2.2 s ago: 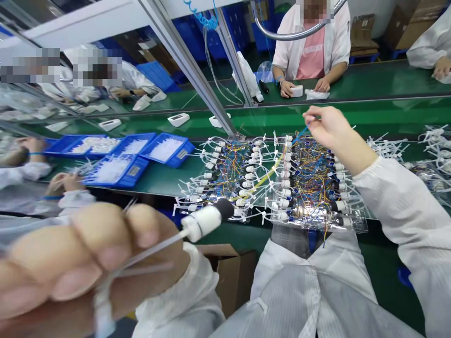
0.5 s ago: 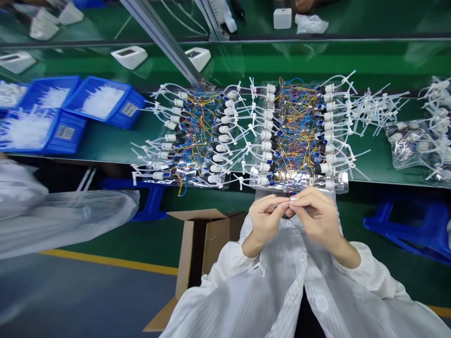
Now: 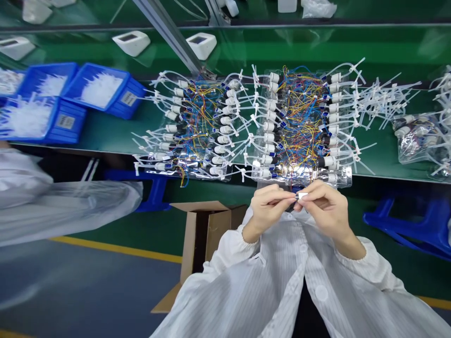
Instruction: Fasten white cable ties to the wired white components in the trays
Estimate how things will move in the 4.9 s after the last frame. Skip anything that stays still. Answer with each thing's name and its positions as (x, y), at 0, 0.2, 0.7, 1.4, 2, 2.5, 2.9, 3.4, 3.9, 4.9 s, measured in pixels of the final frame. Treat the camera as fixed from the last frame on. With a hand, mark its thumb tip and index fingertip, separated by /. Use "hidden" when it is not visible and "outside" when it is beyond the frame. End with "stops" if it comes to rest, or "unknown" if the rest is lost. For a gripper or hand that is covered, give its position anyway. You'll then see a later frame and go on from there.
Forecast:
white cylindrical pump with wires, blue valve and tubes: (297, 198) (299, 201) (298, 204) (277, 39) (236, 68) (262, 80) (264, 82) (257, 23) (265, 74) (270, 96)
left hand: (296, 198)/(295, 200) (301, 200)/(296, 205) (300, 221)/(299, 211) (267, 61)/(266, 76) (262, 104)/(265, 109) (246, 87)/(258, 85) (272, 94)/(278, 92) unknown
right hand: (293, 206)/(302, 203) (291, 210)/(302, 206) (291, 217)/(302, 214) outside outside (269, 28)/(283, 28) (266, 28)/(285, 27) outside (265, 35)/(279, 41) (303, 88)/(320, 86)

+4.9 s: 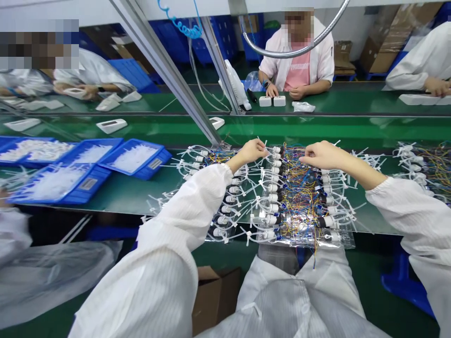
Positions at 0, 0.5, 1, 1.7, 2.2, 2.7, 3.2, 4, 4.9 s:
white cylindrical pump with wires, blue valve and tubes: (276, 157) (241, 146) (258, 272) (298, 268) (299, 264) (298, 263) (299, 266) (303, 268) (294, 239)
left hand: (272, 155)/(264, 149) (208, 133)/(170, 106) outside/(245, 313) (301, 272)/(308, 271) (302, 263)/(302, 267) (298, 258)/(295, 265) (302, 263)/(300, 270) (304, 267)/(303, 268) (289, 251)/(289, 242)
right hand: (298, 163)/(311, 163) (310, 172)/(313, 184) (281, 133)/(290, 137) (312, 264)/(311, 262) (308, 261)/(307, 257) (306, 265)/(308, 263) (300, 268)/(303, 267) (303, 276)/(308, 276) (302, 279)/(301, 260)

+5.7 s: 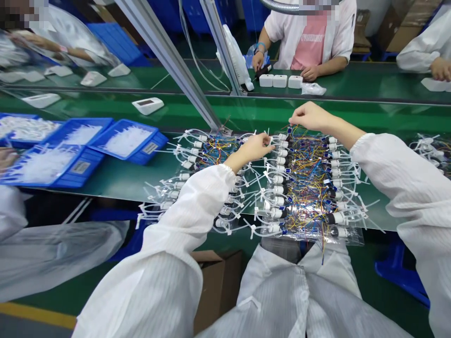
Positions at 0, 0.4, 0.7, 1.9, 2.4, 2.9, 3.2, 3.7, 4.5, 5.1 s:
white cylindrical pump with wires, blue valve and tubes: (283, 137) (283, 137) (283, 137) (221, 296) (286, 322) (313, 292) (310, 288) (303, 287) (309, 291) (310, 292)
left hand: (272, 146)/(270, 142) (265, 133)/(264, 138) (272, 135)/(268, 127) unknown
right hand: (282, 122)/(291, 126) (299, 137)/(300, 142) (299, 145)/(303, 144) (309, 75)/(300, 87) (356, 273)/(359, 256) (326, 296)/(322, 277) (314, 288)/(313, 280) (302, 290)/(306, 278) (305, 294)/(309, 281) (305, 295)/(312, 281)

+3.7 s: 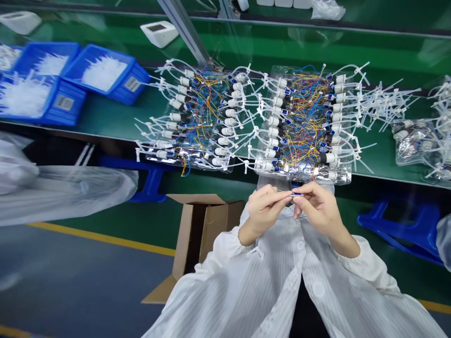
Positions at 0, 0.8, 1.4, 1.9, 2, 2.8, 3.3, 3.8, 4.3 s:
white cylindrical pump with wires, blue valve and tubes: (288, 199) (293, 203) (294, 205) (295, 206) (295, 202) (277, 50) (283, 58) hidden hidden
left hand: (293, 198)/(295, 191) (297, 203)/(298, 201) (295, 203)/(298, 202) (299, 205)/(299, 204) (300, 202)/(299, 201) (280, 1)/(264, 36) (276, 48)/(277, 52) (301, 187)/(305, 191) (293, 169)/(297, 177)
right hand: (287, 204)/(292, 197) (290, 207)/(295, 201) (290, 208)/(298, 201) (293, 209)/(298, 203) (294, 207)/(300, 200) outside/(318, 9) (315, 69)/(315, 73) (312, 74)/(307, 75) (317, 80)/(310, 81)

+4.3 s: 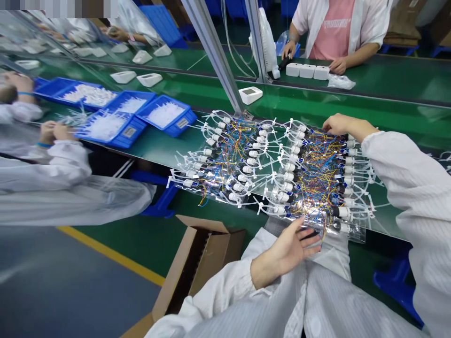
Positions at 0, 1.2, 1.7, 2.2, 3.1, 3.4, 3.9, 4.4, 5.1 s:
clear tray of wired components with white ties: (319, 178) (322, 175) (309, 168) (236, 158) (231, 153) (230, 155) (220, 153) (221, 148) (221, 148)
left hand: (303, 216)/(306, 225) (308, 220)/(313, 224) (284, 213)/(291, 219) (197, 195)/(202, 205) (197, 176)/(205, 193) (186, 182)/(196, 195) (169, 184)/(166, 180) unknown
right hand: (330, 134)/(323, 133) (345, 118)/(336, 120) (332, 100)/(325, 102) (262, 87)/(260, 91) (244, 111)/(243, 112) (246, 110)/(246, 111) (291, 122)/(292, 116) (370, 202)/(376, 200) (353, 201)/(357, 191)

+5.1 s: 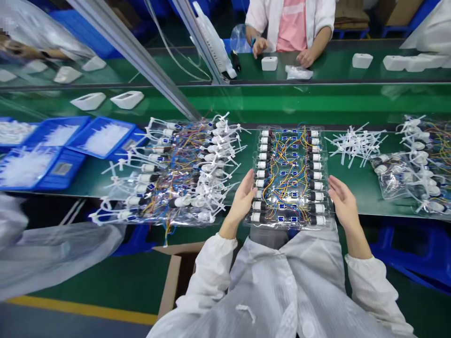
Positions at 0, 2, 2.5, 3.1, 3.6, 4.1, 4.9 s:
white cross-shaped tie: hidden (366, 173) (374, 195) (351, 235) (340, 232) (340, 233) (338, 229)
left hand: (258, 187)/(253, 170) (317, 225)/(312, 227) (320, 228)/(324, 223) stops
right hand: (326, 190)/(328, 178) (359, 168)/(364, 174) (367, 199)/(362, 203) (328, 229)/(336, 230) (321, 226)/(330, 229) (321, 224)/(329, 230) (321, 228)/(328, 227)

